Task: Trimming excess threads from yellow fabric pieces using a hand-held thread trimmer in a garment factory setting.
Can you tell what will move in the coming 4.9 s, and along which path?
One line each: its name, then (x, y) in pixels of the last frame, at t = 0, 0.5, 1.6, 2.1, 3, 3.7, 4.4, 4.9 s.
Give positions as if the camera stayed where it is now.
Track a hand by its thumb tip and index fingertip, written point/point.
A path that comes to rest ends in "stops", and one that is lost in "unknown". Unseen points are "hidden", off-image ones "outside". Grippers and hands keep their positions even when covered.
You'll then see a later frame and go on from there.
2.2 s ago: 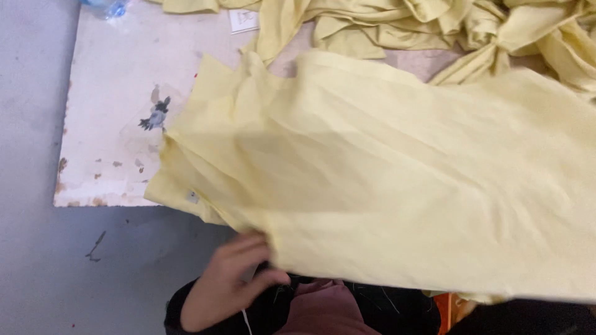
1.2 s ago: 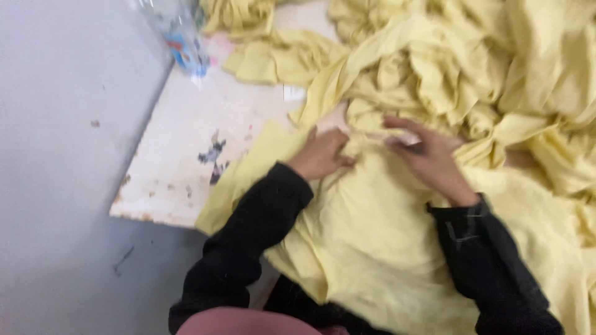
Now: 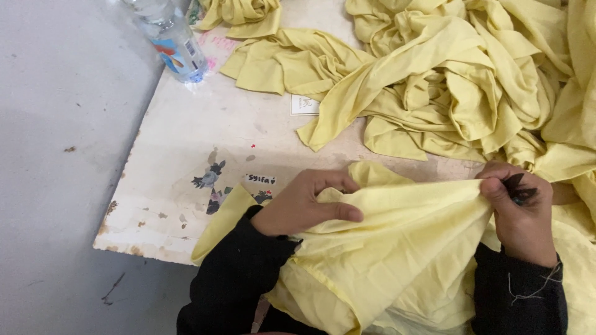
yellow buttoned shirt: (386, 251) (387, 256) (382, 254) (379, 257) (421, 266) (428, 274) (413, 270) (414, 257)
black and teal thread snips: (517, 190) (425, 211) (417, 214) (446, 212) (588, 273) outside (460, 205) (459, 227)
left hand: (362, 212)/(354, 199) (374, 202)/(351, 209) (380, 208)/(362, 214) (284, 180)/(268, 167) (334, 158)/(330, 182) (297, 136)/(272, 137) (415, 190)/(407, 198) (420, 195)/(409, 203)
right hand: (483, 179)/(479, 187) (409, 215)/(423, 194) (403, 217)/(401, 206) (407, 218)/(414, 220) (537, 270)/(538, 239) outside (434, 204)/(427, 189) (427, 213)/(427, 210)

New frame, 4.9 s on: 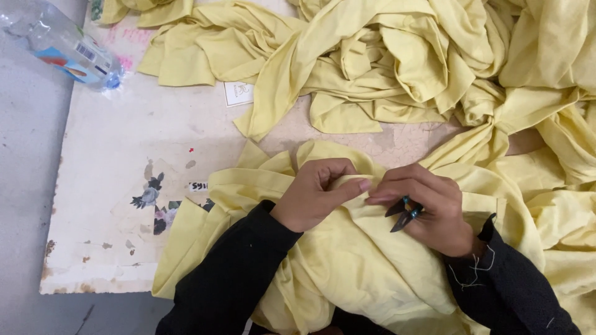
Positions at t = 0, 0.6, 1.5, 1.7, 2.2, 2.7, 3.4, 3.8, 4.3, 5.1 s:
yellow buttoned shirt: (363, 251) (364, 256) (370, 255) (368, 253) (367, 255) (370, 256) (371, 266) (360, 298) (389, 304) (350, 206)
black and teal thread snips: (405, 211) (409, 204) (449, 184) (452, 176) (406, 195) (410, 198) (451, 210) (532, 249) outside outside
left hand: (364, 181)/(355, 191) (363, 179)/(354, 189) (375, 189)/(375, 167) (373, 191)/(369, 166) (372, 190)/(369, 167) (372, 191)/(371, 167) (302, 159)/(305, 159) (259, 195)/(245, 175) (311, 252)/(316, 234) outside
right hand: (371, 201)/(371, 197) (365, 202)/(370, 194) (410, 168)/(412, 176) (415, 174)/(417, 160) (394, 209)/(394, 192) (400, 207)/(399, 199) (409, 226)/(397, 199) (478, 255)/(489, 249) (572, 298)/(556, 266) (488, 321)/(481, 325)

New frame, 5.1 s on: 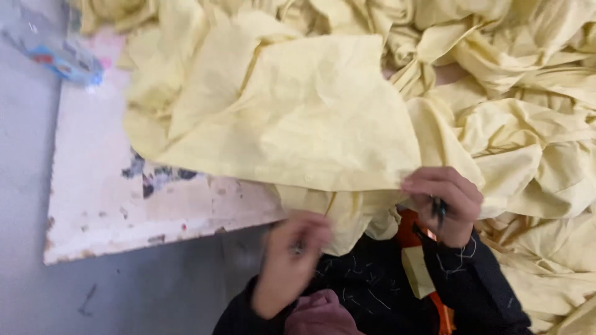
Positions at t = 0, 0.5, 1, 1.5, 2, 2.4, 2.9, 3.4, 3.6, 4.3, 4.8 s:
yellow buttoned shirt: (293, 116) (288, 129) (286, 136) (285, 135) (281, 137) (275, 142) (272, 142) (273, 142) (273, 144) (286, 143) (293, 147)
black and teal thread snips: (439, 210) (463, 246) (426, 217) (439, 198) (450, 181) (378, 212) (372, 224) (362, 218) (373, 225) (354, 225) (395, 249)
left hand: (317, 225)/(323, 221) (384, 199)/(376, 218) (386, 201)/(371, 178) (386, 202)/(369, 179) (304, 187)/(311, 215) (313, 200)/(318, 192) (315, 199)/(322, 205) (314, 200)/(321, 201) (322, 206)/(322, 230) (342, 222)/(339, 215) (339, 240)/(332, 230)
right hand: (409, 184)/(404, 188) (442, 249)/(444, 235) (406, 211)/(428, 203) (422, 207)/(432, 199) (425, 176)/(451, 161) (363, 221)/(376, 204) (356, 233)/(360, 214) (352, 223)/(356, 212) (358, 226)/(362, 220) (338, 230)/(338, 223) (367, 242)/(377, 232)

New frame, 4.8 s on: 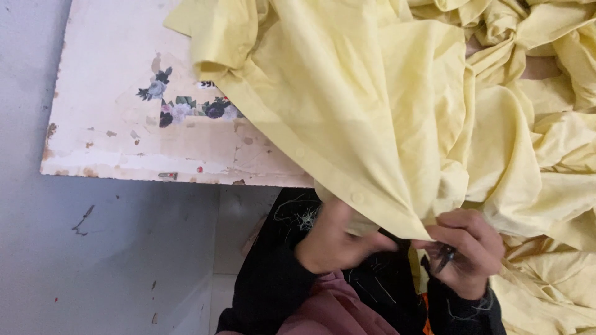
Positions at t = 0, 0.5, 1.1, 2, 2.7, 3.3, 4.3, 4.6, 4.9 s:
yellow buttoned shirt: (354, 112) (361, 115) (348, 105) (344, 92) (345, 88) (345, 86) (345, 105) stops
black and teal thread snips: (445, 256) (405, 219) (402, 228) (389, 209) (379, 201) (395, 204) (413, 223) (410, 212) (386, 206)
left hand: (389, 233)/(380, 219) (358, 204)/(362, 199) (363, 200)/(364, 184) (358, 190)/(357, 184) (367, 188)/(366, 182) (366, 197)/(369, 181) (318, 192)/(305, 166) (330, 193)/(292, 151) (336, 197)/(302, 162)
right hand: (413, 240)/(425, 232) (386, 225)/(402, 211) (397, 215)/(394, 202) (374, 211)/(381, 205) (362, 206)/(371, 192) (364, 212)/(383, 177) (395, 190)/(384, 194) (386, 190)/(390, 182) (361, 208)/(376, 195)

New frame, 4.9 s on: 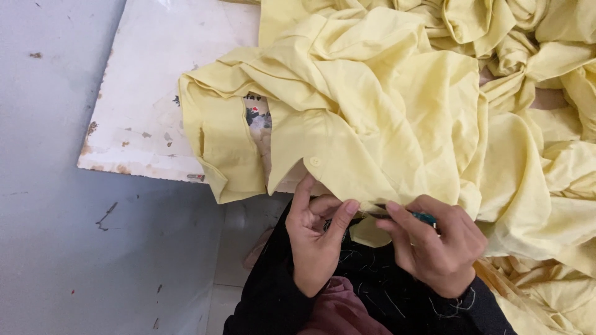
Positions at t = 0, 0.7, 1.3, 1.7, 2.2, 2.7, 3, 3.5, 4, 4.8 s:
yellow buttoned shirt: (368, 121) (367, 123) (361, 123) (369, 127) (344, 117) (343, 111) (338, 102) (392, 116) (408, 90) (450, 27)
black and teal thread snips: (402, 215) (398, 217) (374, 202) (453, 199) (519, 149) (492, 111) (464, 100) outside outside outside
left hand: (355, 204)/(324, 170) (352, 200)/(337, 176) (345, 204)/(341, 202) (259, 130)/(251, 124) (307, 136)/(253, 84) (242, 100)/(233, 76) (380, 200)/(384, 162) (215, 160)/(234, 151) (380, 201)/(389, 197) outside
right hand: (379, 216)/(393, 205) (367, 215)/(389, 188) (359, 211)/(372, 194) (416, 191)/(460, 167) (499, 129)/(513, 103) (479, 114)/(482, 63) (439, 102)/(448, 78) (576, 47)/(589, 43) outside outside

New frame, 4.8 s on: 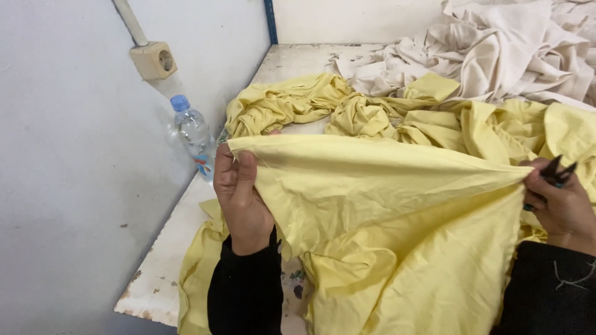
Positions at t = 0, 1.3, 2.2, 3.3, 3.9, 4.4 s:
yellow buttoned shirt: (382, 228) (394, 255) (374, 243) (318, 258) (328, 266) (368, 246)
black and teal thread snips: (551, 179) (486, 204) (553, 201) (363, 269) (417, 244) (484, 183)
left hand: (244, 151)/(247, 155) (374, 227)/(371, 249) (235, 134)/(230, 146) (269, 131)/(260, 134) (226, 137)/(227, 144) (282, 166)/(266, 133)
right hand: (527, 173)/(527, 170) (461, 186)/(467, 182) (517, 201)/(509, 203) (338, 269)/(351, 219) (376, 261)/(379, 254) (451, 185)/(449, 181)

